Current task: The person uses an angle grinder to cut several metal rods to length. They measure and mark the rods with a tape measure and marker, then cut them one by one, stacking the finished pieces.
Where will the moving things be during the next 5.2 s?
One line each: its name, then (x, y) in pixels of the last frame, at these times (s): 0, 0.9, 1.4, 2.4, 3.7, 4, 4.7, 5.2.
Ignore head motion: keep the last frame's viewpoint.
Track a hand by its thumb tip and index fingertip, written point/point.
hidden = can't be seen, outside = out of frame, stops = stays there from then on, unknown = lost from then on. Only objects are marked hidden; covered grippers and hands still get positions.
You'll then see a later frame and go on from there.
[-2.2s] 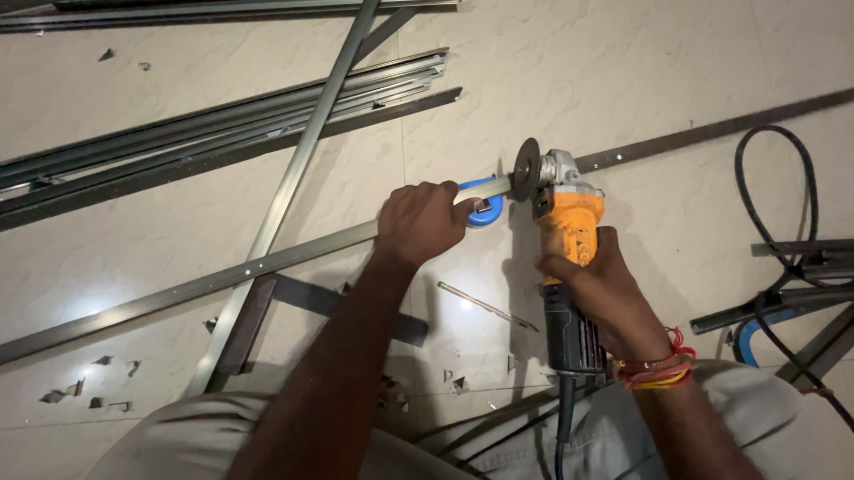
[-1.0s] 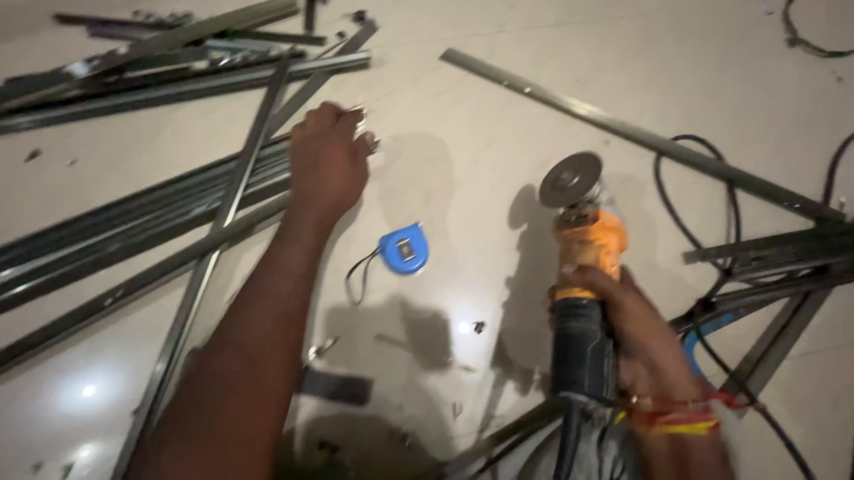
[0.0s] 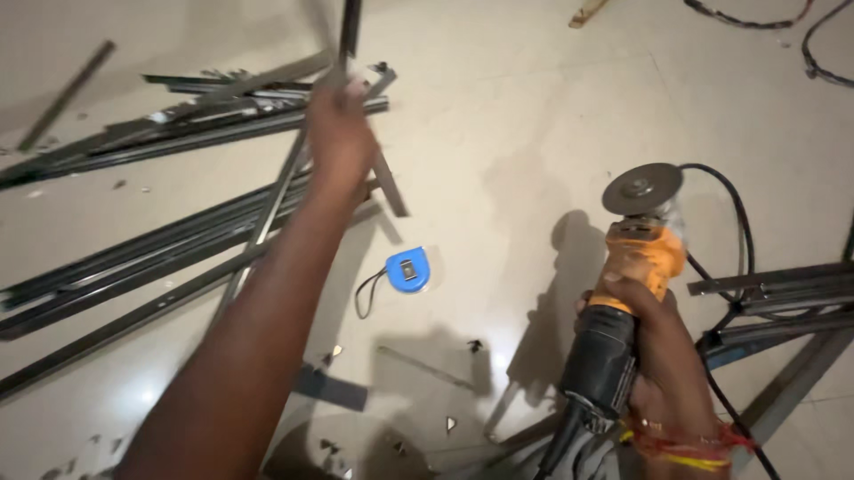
orange and black angle grinder: (627, 291) (551, 309) (543, 319) (543, 320) (536, 317) stops
shorter dark metal rod: (350, 107) (229, 312) (246, 342) (241, 349) stops
left hand: (356, 81)/(349, 81) (382, 262)/(358, 257) (399, 277)/(388, 277) (399, 283)/(391, 288) (398, 284)/(398, 275) stops
right hand: (611, 280)/(608, 273) (537, 297)/(534, 302) (527, 307)/(522, 322) (527, 308)/(525, 315) (519, 309)/(518, 312) (522, 310)/(523, 302) (513, 308)/(518, 304) (514, 310)/(519, 303)

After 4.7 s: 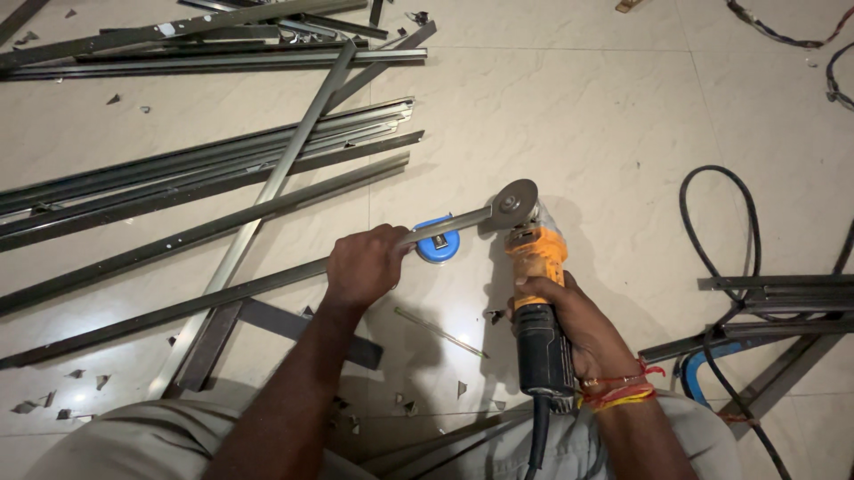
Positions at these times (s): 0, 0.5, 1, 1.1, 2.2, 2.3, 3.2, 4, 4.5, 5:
orange and black angle grinder: (536, 288) (536, 289) (533, 292) (532, 293) (542, 292) (540, 292) (538, 294) (582, 267) (576, 266) (585, 245)
shorter dark metal rod: (248, 288) (247, 291) (244, 294) (245, 294) (250, 293) (248, 292) (249, 291) (190, 244) (155, 178) (151, 187)
left hand: (406, 244)/(408, 239) (408, 246)/(408, 239) (410, 249)/(408, 242) (411, 248)/(408, 241) (411, 250)/(409, 244) (410, 250)/(408, 243) (414, 250)/(410, 236) (370, 195)/(365, 187) (298, 144)/(295, 126) (546, 381)/(587, 311)
right hand: (521, 281)/(522, 279) (521, 284)/(522, 279) (520, 284)/(518, 283) (518, 285)/(518, 281) (526, 283)/(523, 284) (525, 282)/(525, 283) (518, 287)/(522, 284) (571, 256)/(560, 266) (570, 255)/(555, 260) (586, 238)/(558, 249)

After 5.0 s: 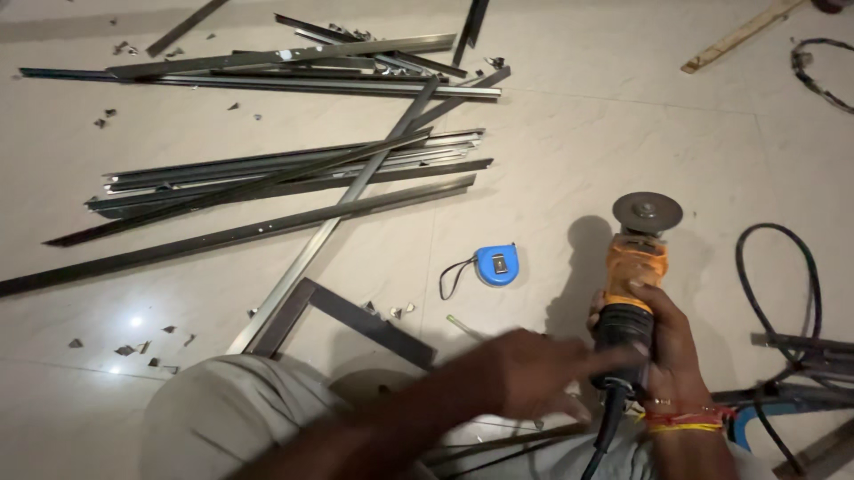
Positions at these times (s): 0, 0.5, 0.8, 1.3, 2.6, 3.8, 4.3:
long dark metal rod: (237, 235) (237, 235) (237, 235) (234, 228) (244, 304) stops
shorter dark metal rod: (243, 188) (243, 188) (243, 188) (243, 188) (243, 188) (253, 218) (259, 187)
shiny grey metal rod: (343, 207) (343, 207) (343, 207) (343, 207) (343, 196) (277, 199) (283, 174)
left hand: (581, 418)/(629, 354) (589, 388)/(642, 360) (588, 393)/(636, 353) (385, 212)/(387, 178) (337, 214)/(343, 206) (309, 225)/(310, 208) (317, 192)/(316, 174)
right hand: (633, 284)/(603, 291) (639, 278)/(609, 275) (640, 278)/(605, 271) (650, 273)/(623, 266) (636, 267)/(609, 272) (635, 268)/(605, 274) (637, 269)/(612, 270)

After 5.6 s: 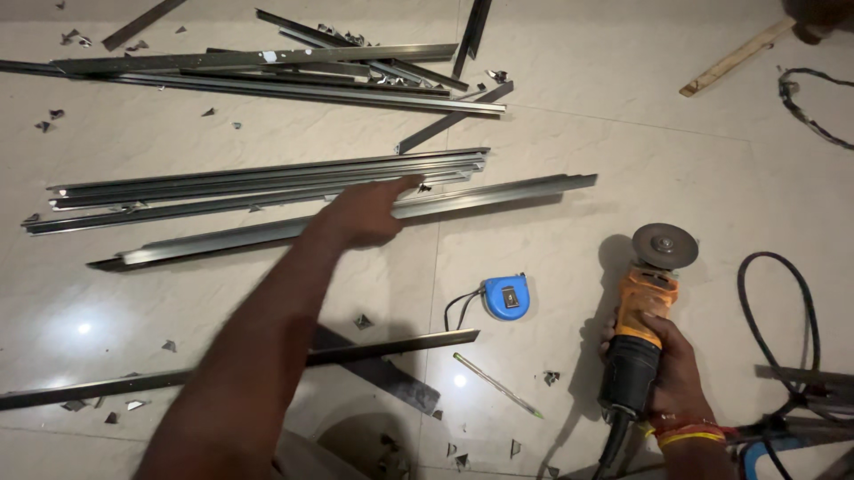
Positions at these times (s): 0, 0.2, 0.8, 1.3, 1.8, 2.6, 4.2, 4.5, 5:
bundle of dark metal rods: (347, 221) (356, 229) (349, 225) (309, 182) (291, 195) (299, 198) (376, 38) (391, 12) (322, 17)
left hand: (391, 224)/(415, 181) (406, 231)/(429, 201) (402, 219)/(422, 180) (357, 181)/(365, 156) (328, 194)/(333, 173) (338, 202)/(344, 186) outside outside (395, 61)/(365, 33)
right hand: (646, 314)/(618, 317) (649, 315)/(619, 318) (647, 315)/(618, 318) (645, 316)/(618, 317) (642, 314)/(617, 315) (637, 317)/(616, 314) (632, 314)/(636, 325) (611, 311)/(638, 331) (393, 221)/(428, 140)

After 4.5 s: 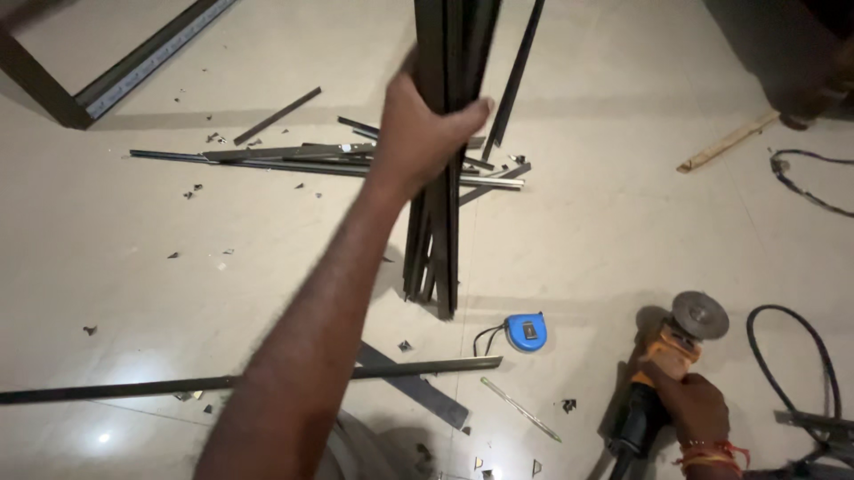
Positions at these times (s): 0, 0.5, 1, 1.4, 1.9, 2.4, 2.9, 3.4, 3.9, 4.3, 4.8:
orange and black angle grinder: (663, 373) (633, 342) stops
bundle of dark metal rods: (444, 120) (402, 124) (381, 128) (373, 121) (380, 132) (397, 136) (388, 138) (399, 140) (403, 138) stops
left hand: (486, 101)/(459, 64) (446, 148)/(427, 132) (363, 157)/(375, 131) (382, 164)/(391, 146) (399, 163)/(395, 149) (415, 148)/(410, 139) (407, 149)/(398, 139) (419, 160)/(417, 139) (412, 151)/(400, 126) (386, 137)/(411, 138) (380, 136)/(402, 129)
right hand: (641, 364)/(672, 388) (440, 258)/(466, 200) (388, 222)/(395, 183) (390, 210)/(391, 170) (419, 195)/(418, 171) (414, 184)/(420, 165) (449, 159)/(455, 151) (425, 145)/(428, 132) (450, 127)/(447, 133) (428, 121)/(437, 121) (397, 131)/(403, 127)

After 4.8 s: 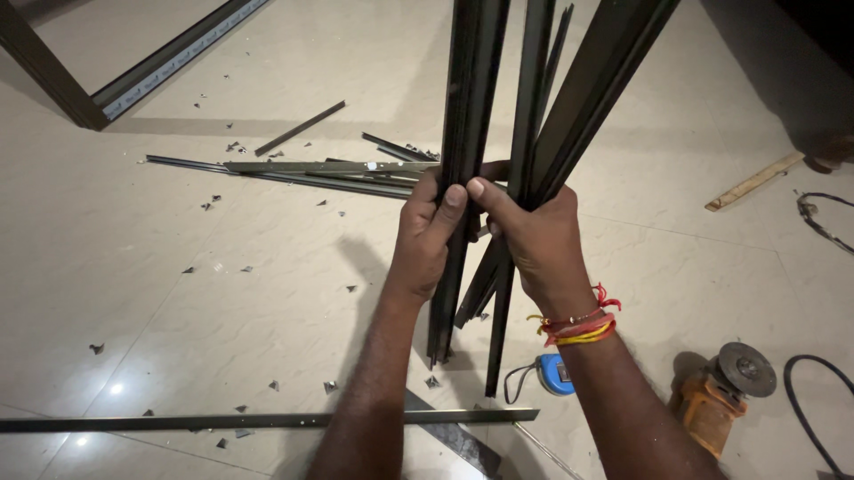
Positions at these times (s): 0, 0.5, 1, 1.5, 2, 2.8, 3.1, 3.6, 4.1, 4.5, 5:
bundle of dark metal rods: (483, 187) (492, 187) (492, 188) (494, 187) (496, 188) (490, 188) (492, 188) (494, 193) (501, 193) (505, 197) (510, 198)
left hand: (456, 188)/(473, 178) (463, 192)/(481, 172) (466, 192)/(487, 176) (472, 192)/(488, 178) (471, 191)/(485, 175) (471, 196)/(474, 175) (470, 197)/(477, 176) (466, 193)/(472, 178) (486, 203)/(488, 174) (488, 207)/(488, 170) (492, 209)/(493, 172)
right hand: (475, 184)/(477, 177) (493, 179)/(494, 177) (493, 180)/(495, 178) (497, 178)/(497, 174) (509, 178)/(511, 172) (500, 180)/(499, 173) (500, 168)/(498, 156) (525, 167)/(528, 162) (527, 156)/(514, 150) (502, 173)/(505, 154) (509, 172)/(511, 149)

